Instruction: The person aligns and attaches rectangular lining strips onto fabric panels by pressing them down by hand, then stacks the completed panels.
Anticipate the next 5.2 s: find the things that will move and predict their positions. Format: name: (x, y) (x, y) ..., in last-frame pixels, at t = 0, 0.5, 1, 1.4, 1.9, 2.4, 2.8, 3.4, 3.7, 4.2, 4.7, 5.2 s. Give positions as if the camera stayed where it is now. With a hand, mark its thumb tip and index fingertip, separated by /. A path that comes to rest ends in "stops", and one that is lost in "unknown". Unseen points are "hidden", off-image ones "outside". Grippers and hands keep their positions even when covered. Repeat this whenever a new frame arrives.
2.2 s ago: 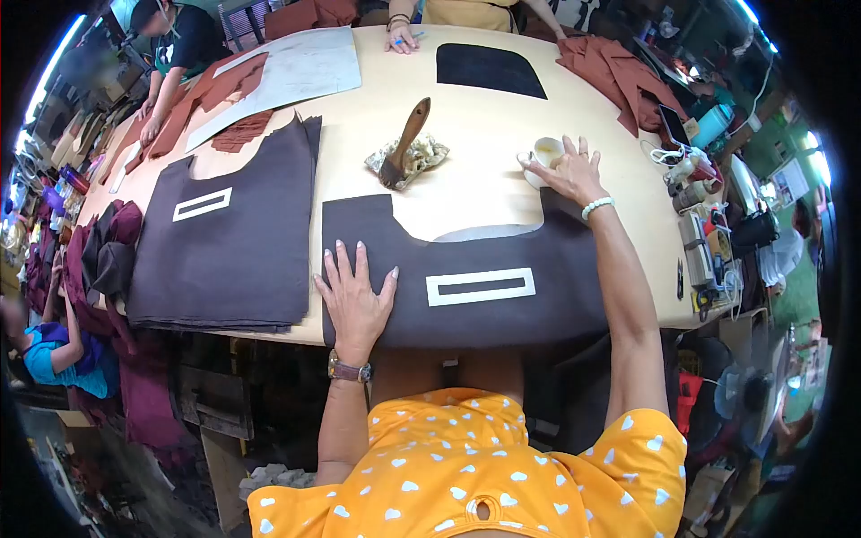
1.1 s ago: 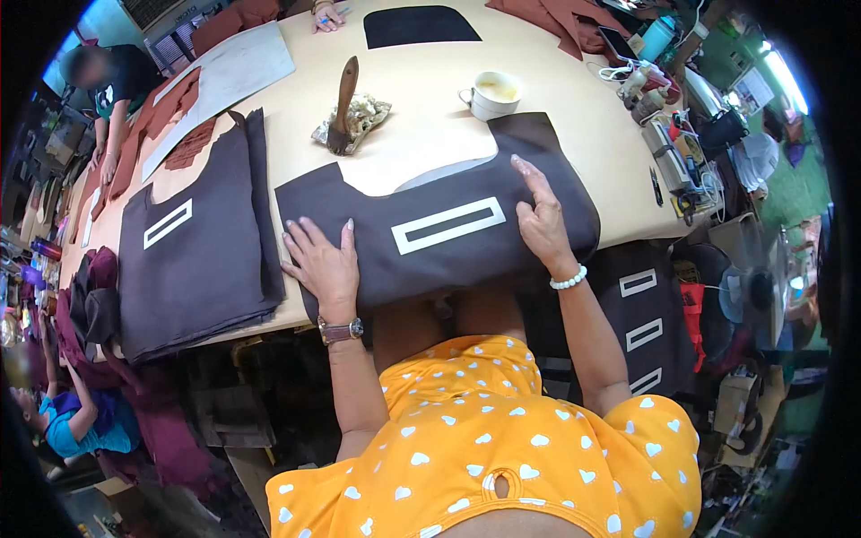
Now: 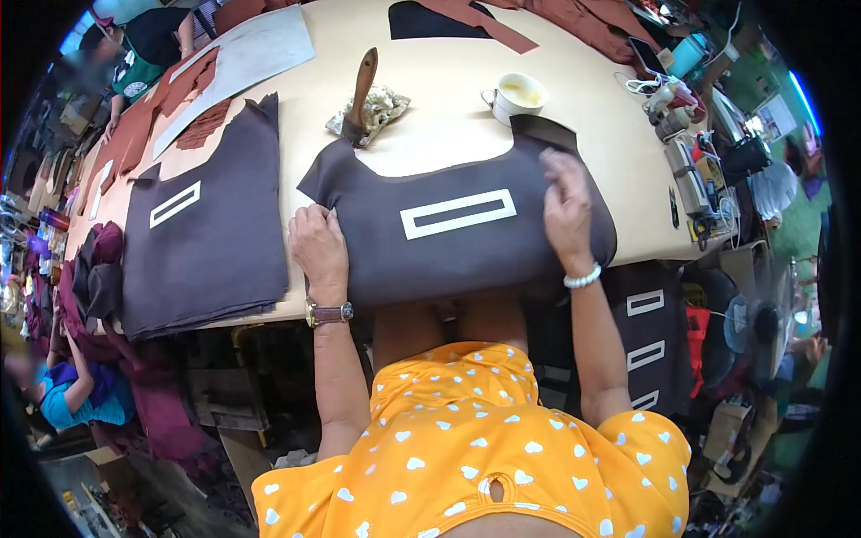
dark fabric panel with white rectangular strip: (455, 229) (453, 231) (451, 233) (445, 237) (435, 239) (434, 242) (448, 240) (473, 225) (539, 278) (627, 441) (638, 347) (647, 312)
left hand: (333, 214)/(325, 217) (332, 214)/(325, 218) (318, 242)/(296, 216) (313, 245)/(294, 219) (310, 249)/(292, 221) (308, 254)/(302, 224) (313, 254)/(309, 232) (310, 219)/(300, 187) (350, 280)/(351, 218) (579, 416)/(610, 408) (567, 341)/(587, 311) (583, 305)/(591, 269)
right hand: (556, 191)/(545, 155) (523, 221)/(516, 189) (524, 217)/(509, 180) (512, 227)/(496, 189) (461, 239)/(443, 201) (438, 244)/(406, 213) (461, 242)/(424, 238) (594, 153)/(621, 130) (657, 237)/(685, 224) (698, 436)/(714, 420) (698, 308)/(711, 300) (704, 268)/(719, 264)

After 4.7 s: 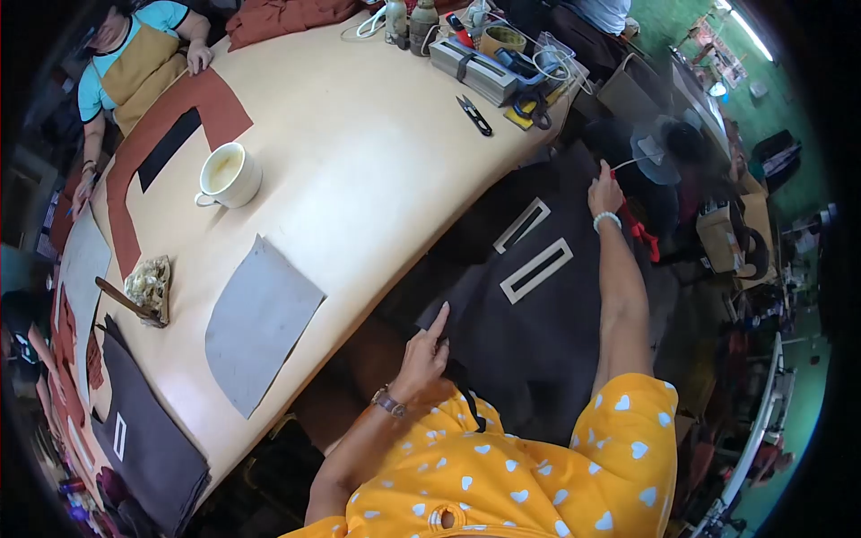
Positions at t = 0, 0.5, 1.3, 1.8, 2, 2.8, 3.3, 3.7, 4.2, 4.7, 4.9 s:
dark fabric panel with white rectangular strip: (535, 289) (520, 246) (416, 373) stops
dark fabric panel with white rectangular strip: (141, 441) (141, 441) (141, 441) (141, 441) (141, 441) (141, 441) (138, 457) (133, 465) stops
left hand: (445, 344)/(444, 303) (443, 293)/(428, 252) (373, 387)/(352, 342) (158, 426)/(148, 426) (165, 410)/(151, 414) (159, 415)/(155, 417) (161, 419)/(159, 418) (176, 426)/(161, 425) (167, 434)/(163, 428) (155, 435)/(157, 431) (175, 438)/(176, 433)
right hand: (594, 181)/(603, 162) (572, 135)/(586, 119) (466, 145)/(509, 115) (301, 254)/(310, 208) (303, 250)/(309, 208) (298, 256)/(302, 214) (297, 257)/(301, 213) unknown

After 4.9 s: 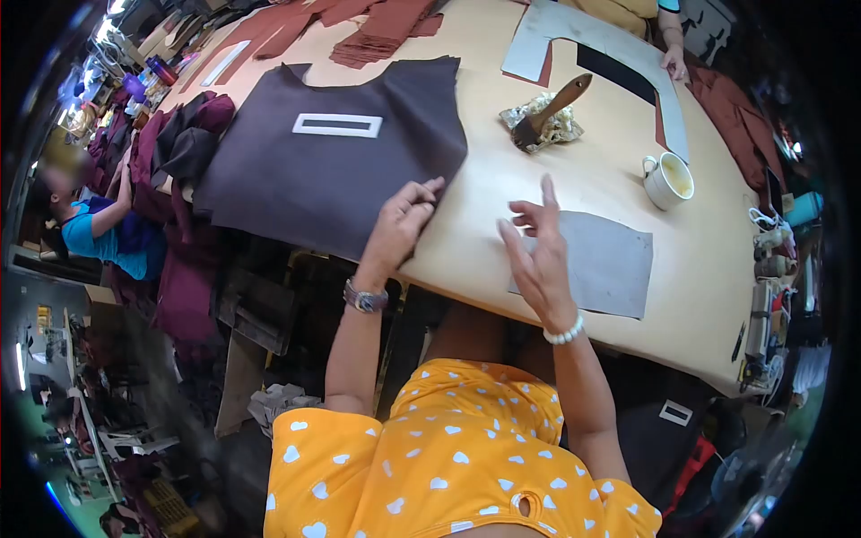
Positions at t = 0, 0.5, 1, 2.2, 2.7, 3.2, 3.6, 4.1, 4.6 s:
dark fabric panel with white rectangular strip: (336, 155) (404, 221) (556, 269) (565, 269) stops
left hand: (427, 207)/(435, 207) (524, 339)/(529, 330) (537, 295)/(542, 258) unknown
right hand: (504, 226)/(543, 181) (548, 198)/(582, 158) (679, 278)/(707, 250) (692, 198)/(687, 196) (695, 256)/(674, 229) (631, 299)/(630, 261) (613, 298)/(626, 274) (634, 294)/(638, 256) (615, 297)/(619, 255)

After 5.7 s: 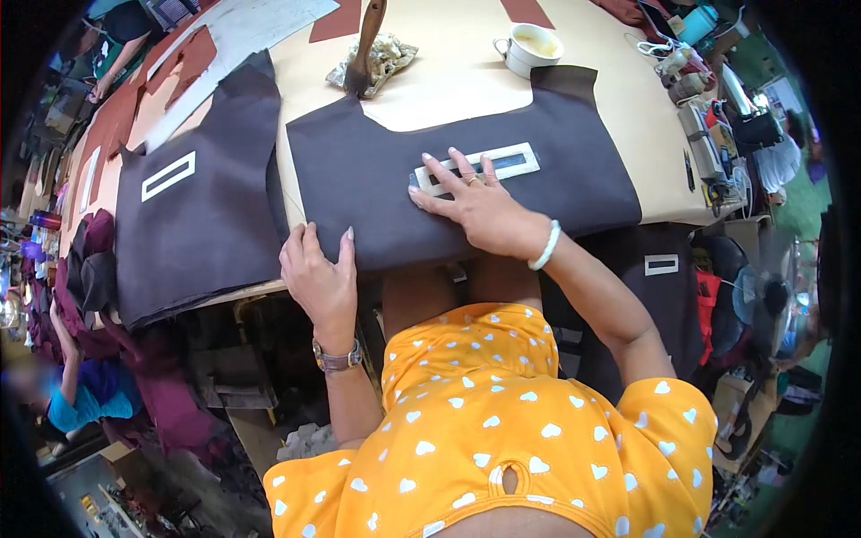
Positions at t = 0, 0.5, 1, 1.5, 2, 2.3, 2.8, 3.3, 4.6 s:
dark fabric panel with white rectangular strip: (460, 188) (460, 188) (460, 188) (466, 190) (470, 207) (535, 263) (633, 448) (646, 350) (667, 338)
left hand: (340, 235)/(309, 226) (337, 228)/(300, 219) (337, 228)/(303, 212) (327, 178)/(314, 153) (304, 186)/(288, 146) (404, 272)/(411, 228) (618, 415)/(652, 406) (597, 332)/(620, 298) (424, 221)/(400, 194)
right hand: (463, 214)/(419, 193) (551, 181)/(532, 149) (446, 212)/(421, 192) (595, 125)/(619, 112) (605, 139)/(638, 118) (661, 277)/(672, 248) (710, 444)/(711, 445) (712, 304)/(727, 298) (565, 177)/(575, 145)

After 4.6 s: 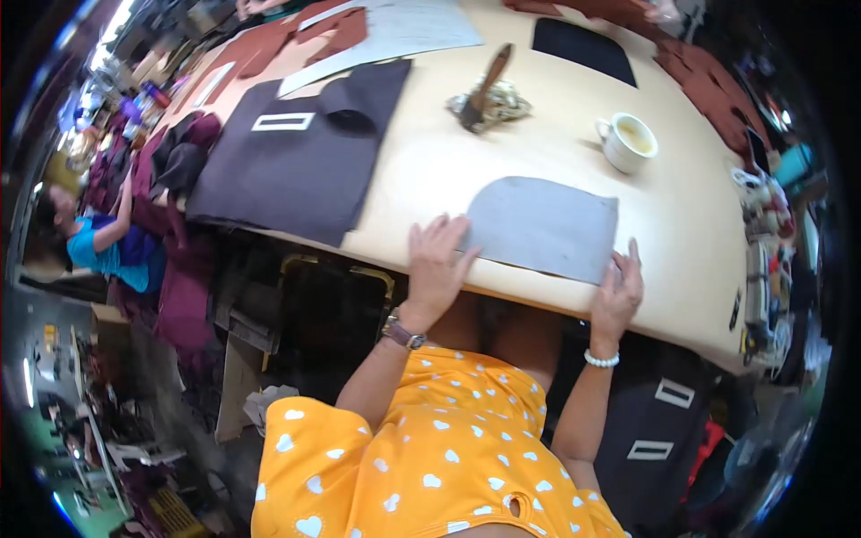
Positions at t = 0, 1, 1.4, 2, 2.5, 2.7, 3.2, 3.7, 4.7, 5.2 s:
dark fabric panel with white rectangular strip: (293, 155) (296, 158) (377, 204) (516, 243) (527, 242) stops
left hand: (476, 251)/(466, 220) (401, 149)/(410, 120) (519, 228)/(533, 196) (482, 237)/(477, 194) (490, 244)/(489, 206) (490, 244)/(489, 206) (491, 244)/(488, 206) (494, 248)/(487, 206) (487, 247)/(480, 207) (447, 229)/(434, 195)
right hand: (613, 266)/(632, 240) (579, 256)/(602, 235) (513, 203)/(563, 167) (650, 238)/(678, 217) (654, 176)/(676, 155) (613, 147)/(639, 145) (651, 165)/(642, 157) (599, 264)/(583, 233) (598, 264)/(602, 224) (584, 266)/(584, 223)

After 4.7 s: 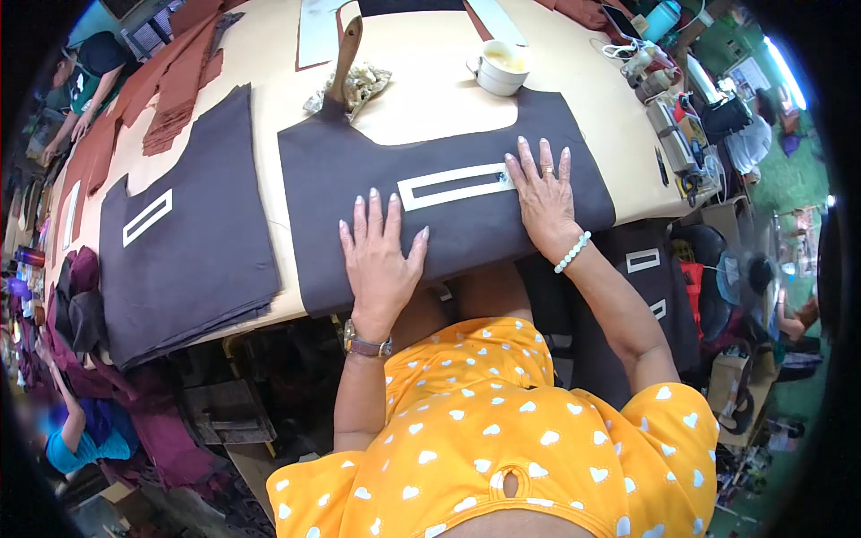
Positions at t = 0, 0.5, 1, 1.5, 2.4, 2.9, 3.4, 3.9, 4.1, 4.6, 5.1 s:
dark fabric panel with white rectangular strip: (451, 202) (451, 202) (451, 202) (451, 202) (451, 202) (451, 202) (451, 208) (537, 233) (594, 344) (639, 404) (614, 377)
left hand: (419, 234)/(391, 199) (371, 237)/(339, 211) (368, 238)/(338, 210) (364, 239)/(339, 211) (335, 216)/(293, 207) (323, 210)/(285, 208) (323, 192)/(281, 162) (365, 240)/(362, 165) (553, 307)/(582, 267) (599, 409)/(630, 382) (579, 394)/(591, 354)
right hand: (527, 193)/(513, 154) (515, 201)/(496, 162) (454, 211)/(434, 172) (424, 222)/(397, 187) (452, 217)/(432, 192) (522, 162)/(500, 139) (568, 141)/(590, 119) (660, 231)/(680, 209) (695, 350)/(715, 333) (716, 378)/(730, 368) (694, 323)/(706, 314)

